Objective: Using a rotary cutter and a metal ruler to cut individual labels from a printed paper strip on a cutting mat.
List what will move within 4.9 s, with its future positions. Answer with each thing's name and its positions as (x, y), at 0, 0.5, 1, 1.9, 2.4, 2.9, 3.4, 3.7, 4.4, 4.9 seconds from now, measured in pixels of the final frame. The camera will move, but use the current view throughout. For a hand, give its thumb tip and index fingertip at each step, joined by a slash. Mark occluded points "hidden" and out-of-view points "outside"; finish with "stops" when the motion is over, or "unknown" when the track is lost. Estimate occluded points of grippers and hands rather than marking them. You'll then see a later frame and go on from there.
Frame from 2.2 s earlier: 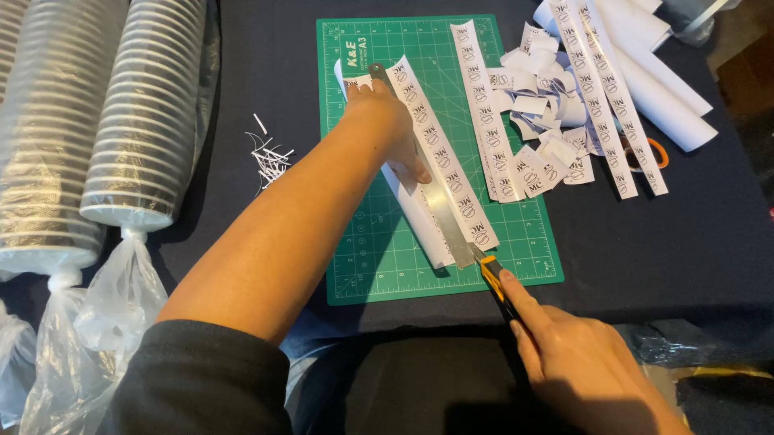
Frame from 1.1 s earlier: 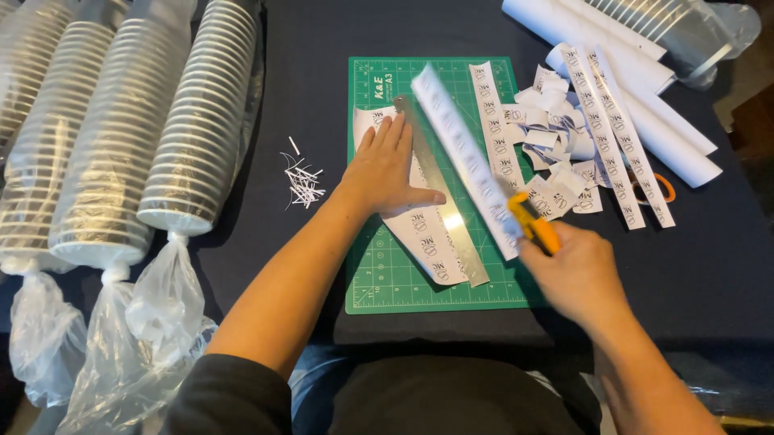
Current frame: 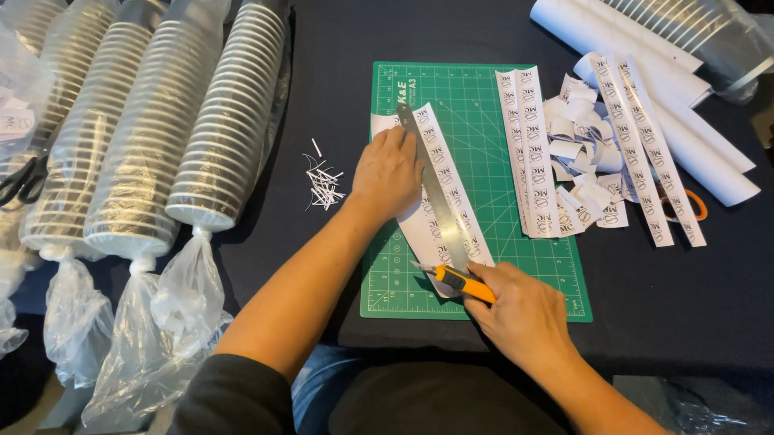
orange and black utility knife: (463, 283) (463, 288) (460, 289) (465, 307) stops
printed label sheet: (435, 203) (429, 204) (428, 203) (428, 208) (428, 209) (427, 209) (428, 209) (427, 210) (428, 211) (429, 219)
left hand: (423, 162)/(411, 147) (414, 162)/(406, 137) (416, 162)/(405, 129) (416, 162)/(405, 130) (415, 162)/(405, 129) (415, 162)/(405, 130) (415, 163)/(405, 129) (415, 163)/(403, 131) (418, 163)/(408, 133) (435, 215)/(411, 140)
right hand: (470, 298)/(472, 262) (468, 303)/(471, 263) (468, 303)/(470, 265) (472, 307)/(480, 292) (469, 309)/(478, 291) stops

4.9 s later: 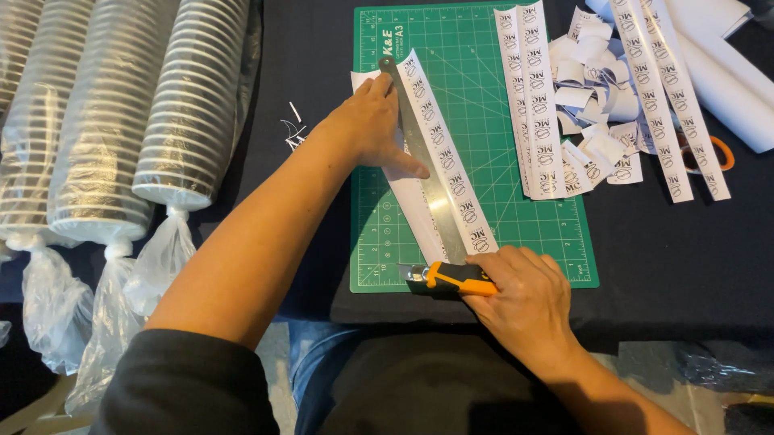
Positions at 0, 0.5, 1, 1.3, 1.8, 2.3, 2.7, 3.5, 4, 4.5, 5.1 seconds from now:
orange and black utility knife: (458, 278) (504, 113) (409, 86) (407, 87) (401, 85) (409, 112) (428, 151) (472, 249) (490, 290) (552, 290) (565, 178)
printed label strip: hidden hidden hidden hidden hidden hidden hidden hidden (446, 157) (446, 157) (502, 129)
left hand: (426, 181)/(398, 98) (432, 182)/(394, 114) (425, 170)/(390, 108) (428, 177)/(393, 107) (428, 177)/(396, 107) (427, 175)/(394, 111) (430, 179)/(391, 115) (434, 184)/(403, 96) (439, 183)/(404, 117) (436, 186)/(396, 111) (435, 178)/(391, 92)
right hand: (462, 280)/(471, 263) (496, 149)/(492, 110) (417, 106)/(410, 71) (413, 106)/(403, 73) (411, 110)/(400, 82) (423, 140)/(414, 113) (442, 181)/(432, 141) (484, 293)/(472, 234) (505, 346)/(495, 283) (551, 328)/(562, 307) (539, 208)/(557, 203)

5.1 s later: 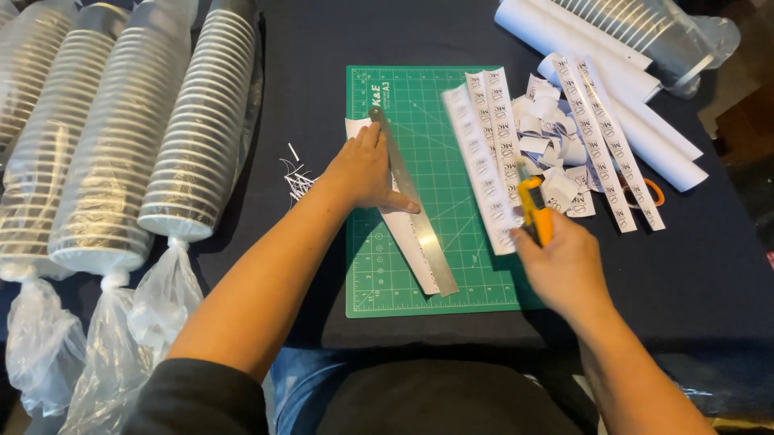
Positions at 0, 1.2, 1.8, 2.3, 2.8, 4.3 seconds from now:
orange and black utility knife: (536, 211) (468, 236) (464, 247) (453, 268) (449, 274) (451, 288)
metal ruler: (412, 201) (425, 171) (421, 171) (415, 179) (406, 185) (413, 191)
printed label sheet: (397, 219) (412, 194) (417, 201) (425, 177) (422, 175) (427, 186)
printed label strip: (480, 170) (508, 147) stops
left hand: (424, 212)/(383, 138) (434, 221)/(392, 155) (419, 182)/(410, 148) (409, 169)/(388, 159) (404, 165)/(381, 130) (398, 164)/(378, 128)
right hand: (516, 238)/(530, 234) (465, 254)/(475, 232) (472, 265)/(465, 235) (467, 283)/(463, 247) (460, 288)/(457, 255) (465, 291)/(470, 279)

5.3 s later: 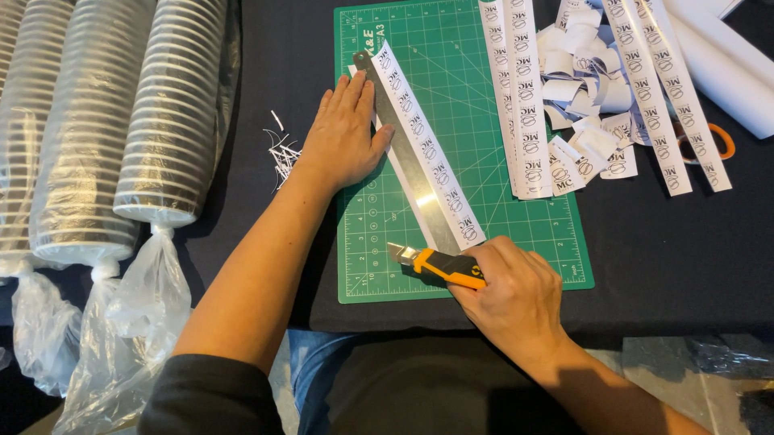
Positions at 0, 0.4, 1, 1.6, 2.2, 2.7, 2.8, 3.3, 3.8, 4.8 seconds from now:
orange and black utility knife: (449, 268) (448, 267) (447, 268) (445, 267) (445, 266) (447, 267) (446, 267) (447, 267) (447, 267) (429, 94)
left hand: (390, 126)/(369, 83) (390, 126)/(369, 83) (391, 128)/(368, 83) (388, 126)/(366, 83) (388, 126)/(366, 84) (390, 126)/(367, 83) (390, 125)/(367, 84) (390, 126)/(367, 83) (390, 126)/(367, 83) (427, 179)/(375, 96)
right hand: (457, 269)/(472, 260) (458, 270)/(473, 259) (457, 273)/(472, 263) (459, 271)/(468, 264) (453, 273)/(469, 264) (456, 273)/(471, 260) (458, 272)/(473, 263) (457, 274)/(471, 261) (457, 276)/(471, 262) (429, 134)/(431, 77)

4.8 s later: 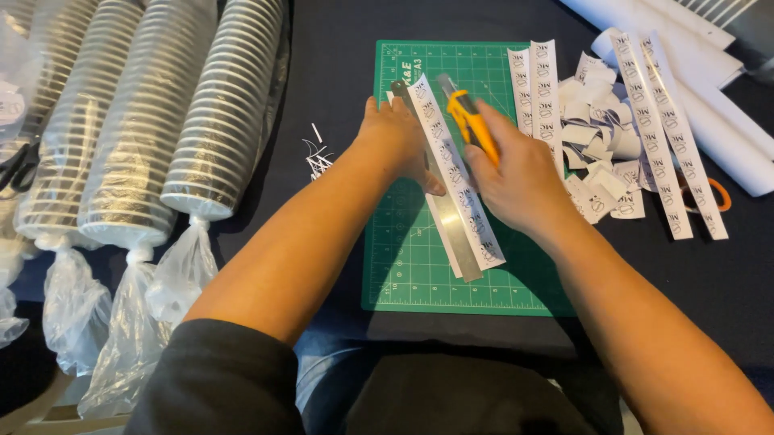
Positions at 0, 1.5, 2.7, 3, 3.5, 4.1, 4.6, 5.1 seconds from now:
orange and black utility knife: (472, 124) (417, 107) (453, 194) (466, 223) (489, 273) (514, 320) (500, 226) (493, 241)
printed label sheet: (456, 174) (456, 180) (448, 159) (452, 165) (456, 170) (458, 172) stops
right hand: (468, 159)/(475, 109) (428, 125)/(422, 111) (464, 215)/(457, 185) (481, 249)/(470, 212) (502, 316)/(492, 258) (528, 367)/(518, 303) (492, 249)/(510, 248) (488, 261)/(500, 261)

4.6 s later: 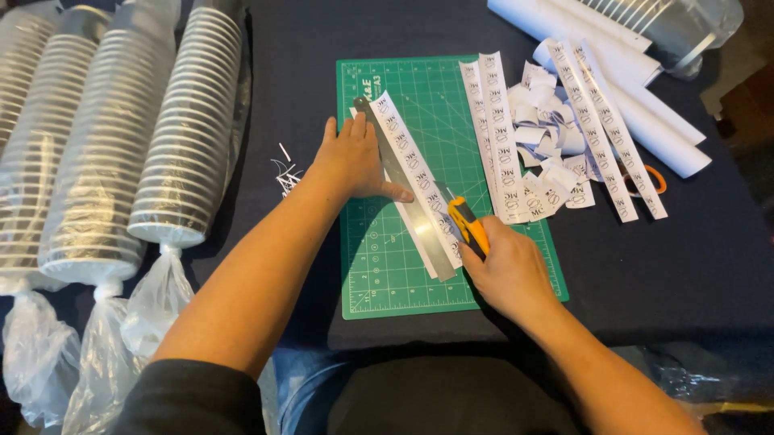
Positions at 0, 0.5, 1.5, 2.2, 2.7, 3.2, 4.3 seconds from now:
orange and black utility knife: (468, 226) (463, 240) (438, 186) (446, 208) (445, 205) (439, 209) (433, 216)
left hand: (418, 203)/(369, 127) (421, 208)/(371, 131) (419, 206)/(369, 131) (419, 202)/(370, 132) (408, 193)/(401, 157) stops
right hand: (463, 248)/(480, 246) (460, 260)/(472, 259) (430, 217)/(451, 223) (454, 226)/(448, 188) (450, 220)/(444, 181) (449, 227)/(439, 195) (448, 235)/(438, 204)

